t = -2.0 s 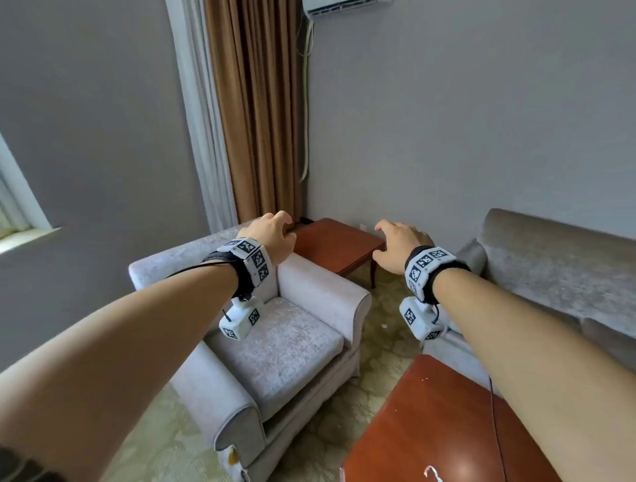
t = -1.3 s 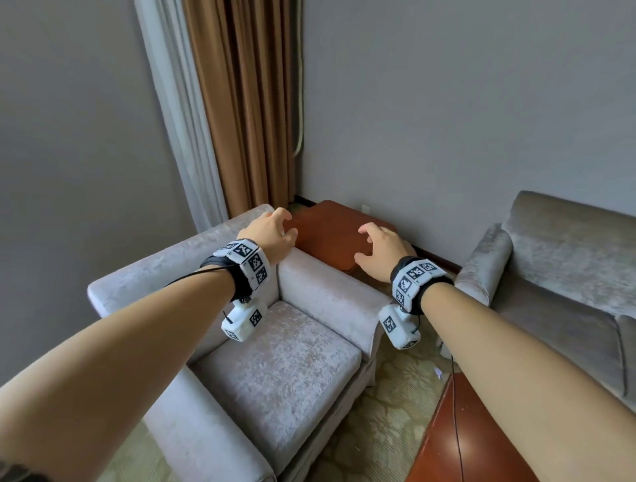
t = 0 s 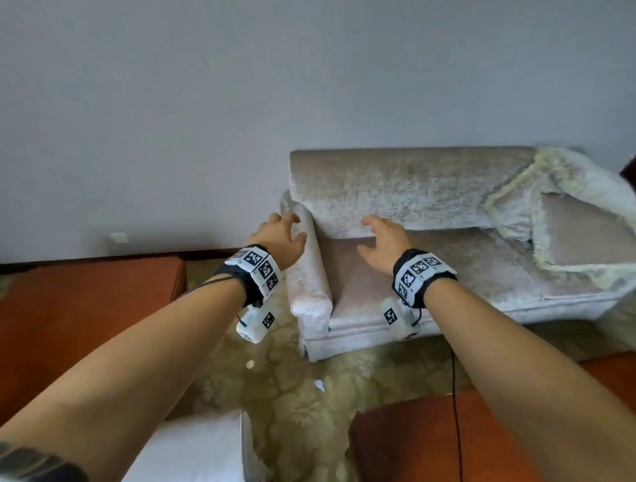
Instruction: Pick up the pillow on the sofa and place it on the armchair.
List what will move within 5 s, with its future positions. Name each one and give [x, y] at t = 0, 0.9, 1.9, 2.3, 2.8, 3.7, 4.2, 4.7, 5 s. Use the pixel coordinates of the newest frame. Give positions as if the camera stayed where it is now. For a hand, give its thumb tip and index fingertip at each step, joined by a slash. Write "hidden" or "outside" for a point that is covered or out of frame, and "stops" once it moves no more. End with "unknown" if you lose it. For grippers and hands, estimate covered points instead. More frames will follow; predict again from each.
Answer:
beige velvet pillow with cream fringe: [591, 181] [591, 181] [591, 181] [591, 181] [591, 181] [590, 179] [583, 182] [598, 167] [594, 145]
left hand: [304, 234]/[296, 221] [416, 151]/[414, 144] [593, 161]/[595, 157] [617, 155]/[613, 151] [626, 144]/[620, 142] [596, 167]/[577, 157] [585, 179]/[569, 164] [595, 167]/[580, 147] [589, 153]/[574, 128]
right hand: [357, 247]/[361, 225] [454, 170]/[463, 158] outside outside outside [619, 185]/[618, 181] [614, 190]/[609, 181] [623, 175]/[623, 158] [620, 152]/[620, 131]

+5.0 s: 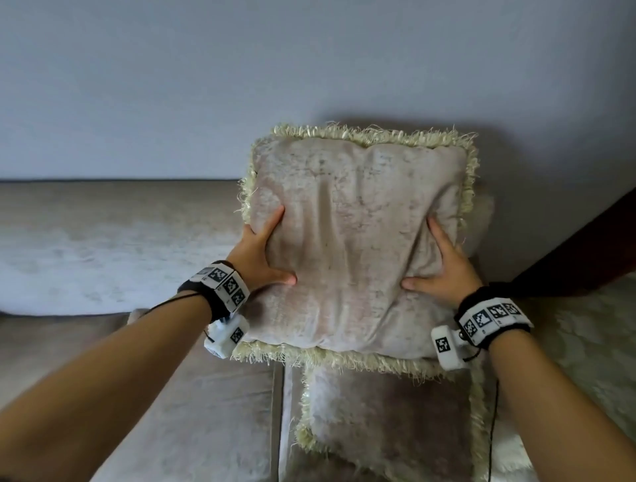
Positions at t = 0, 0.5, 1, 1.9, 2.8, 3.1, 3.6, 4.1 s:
beige velvet pillow with cream fringe: [353, 246] [54, 274] outside hidden hidden hidden hidden hidden
left hand: [299, 282]/[282, 204] outside outside unknown
right hand: [401, 284]/[431, 215] [141, 303]/[141, 207] outside outside unknown

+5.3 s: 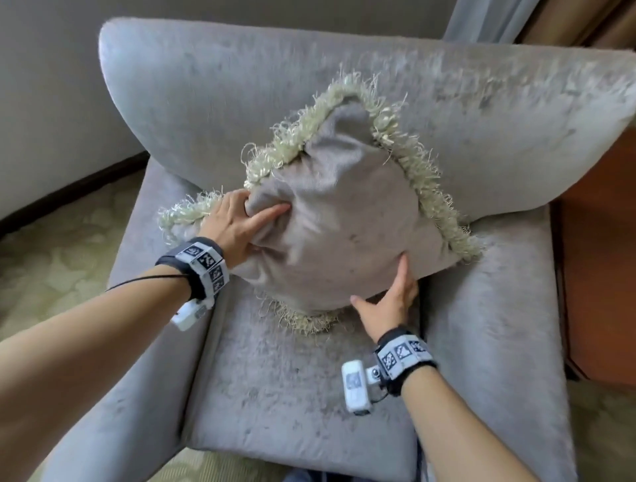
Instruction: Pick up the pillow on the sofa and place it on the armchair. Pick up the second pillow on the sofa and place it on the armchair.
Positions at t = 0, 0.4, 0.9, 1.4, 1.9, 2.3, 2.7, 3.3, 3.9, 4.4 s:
left hand: [261, 242]/[283, 201] [243, 253]/[264, 190] [233, 236]/[253, 181] [241, 251]/[264, 194] [236, 262]/[263, 200] [257, 271]/[261, 203] [378, 311]/[406, 221] unknown
right hand: [354, 299]/[404, 255] [388, 266]/[416, 193] [412, 249]/[408, 184] [424, 253]/[414, 191] [426, 261]/[419, 198] [449, 287]/[458, 221] outside unknown

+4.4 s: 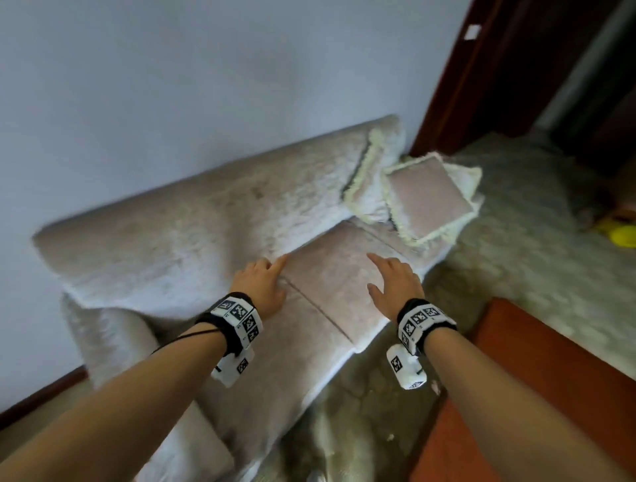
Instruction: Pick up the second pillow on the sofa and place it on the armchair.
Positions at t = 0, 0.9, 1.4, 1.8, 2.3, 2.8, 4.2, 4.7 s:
pinkish velvet pillow with cream fringe: [427, 197] [427, 197] [427, 197] [427, 197] [423, 193] [420, 196] [394, 155] [343, 168]
left hand: [286, 287]/[287, 253] [432, 184]/[434, 167] [443, 170]/[441, 156] [429, 175]/[424, 164] [420, 200]/[407, 187] [416, 210]/[398, 194] [397, 177]/[384, 142] [354, 197]/[335, 159]
right hand: [368, 283]/[370, 254] [492, 189]/[491, 172] [490, 168]/[489, 156] [472, 168]/[468, 159] [451, 187]/[445, 174] [445, 196]/[440, 178] [420, 160]/[417, 130] [369, 170]/[361, 134]

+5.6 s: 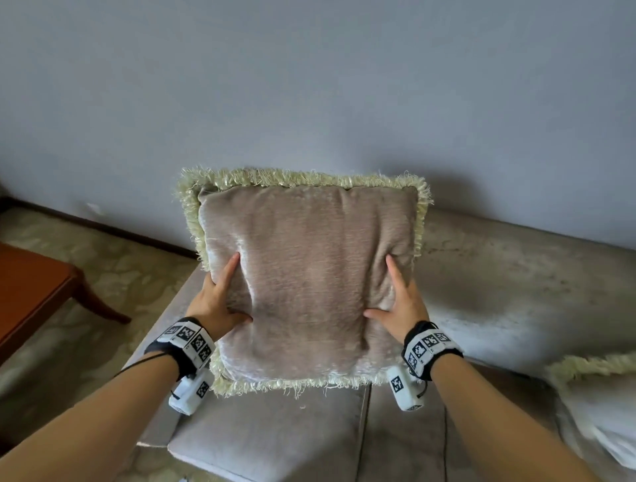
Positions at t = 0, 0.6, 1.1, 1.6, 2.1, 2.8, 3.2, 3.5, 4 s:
pinkish velvet pillow with cream fringe: [306, 281] [308, 261] [312, 284] [313, 283] [309, 280] [305, 282] [305, 272] [306, 251] [300, 258]
left hand: [253, 324]/[235, 252] [261, 289]/[260, 241] [265, 308]/[268, 275] [262, 311]/[264, 273] [252, 326]/[251, 288] [274, 326]/[264, 296] [263, 319]/[262, 287] [249, 293]/[253, 255] [236, 285]/[249, 251]
right hand: [365, 313]/[389, 256] [347, 311]/[375, 272] [342, 337]/[357, 304] [341, 342]/[357, 308] [362, 302]/[351, 263] [355, 310]/[352, 269] [362, 305]/[355, 266] [367, 305]/[371, 265] [352, 324]/[359, 288]

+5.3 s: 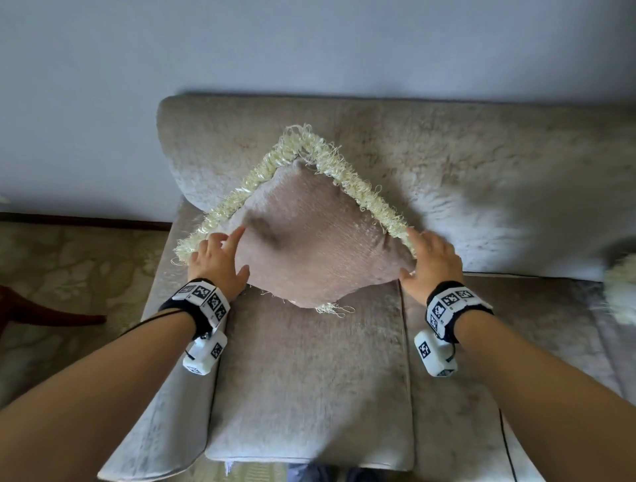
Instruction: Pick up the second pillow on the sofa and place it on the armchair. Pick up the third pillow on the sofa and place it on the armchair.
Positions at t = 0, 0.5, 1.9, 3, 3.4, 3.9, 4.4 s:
mottled beige velvet pillow with cream fringe: [623, 288] [623, 288] [623, 288] outside outside outside [621, 286]
left hand: [249, 268]/[239, 227] [375, 273]/[374, 232] outside outside outside outside [634, 321]/[632, 265]
right hand: [402, 270]/[410, 230] [581, 324]/[586, 287] outside outside outside outside outside

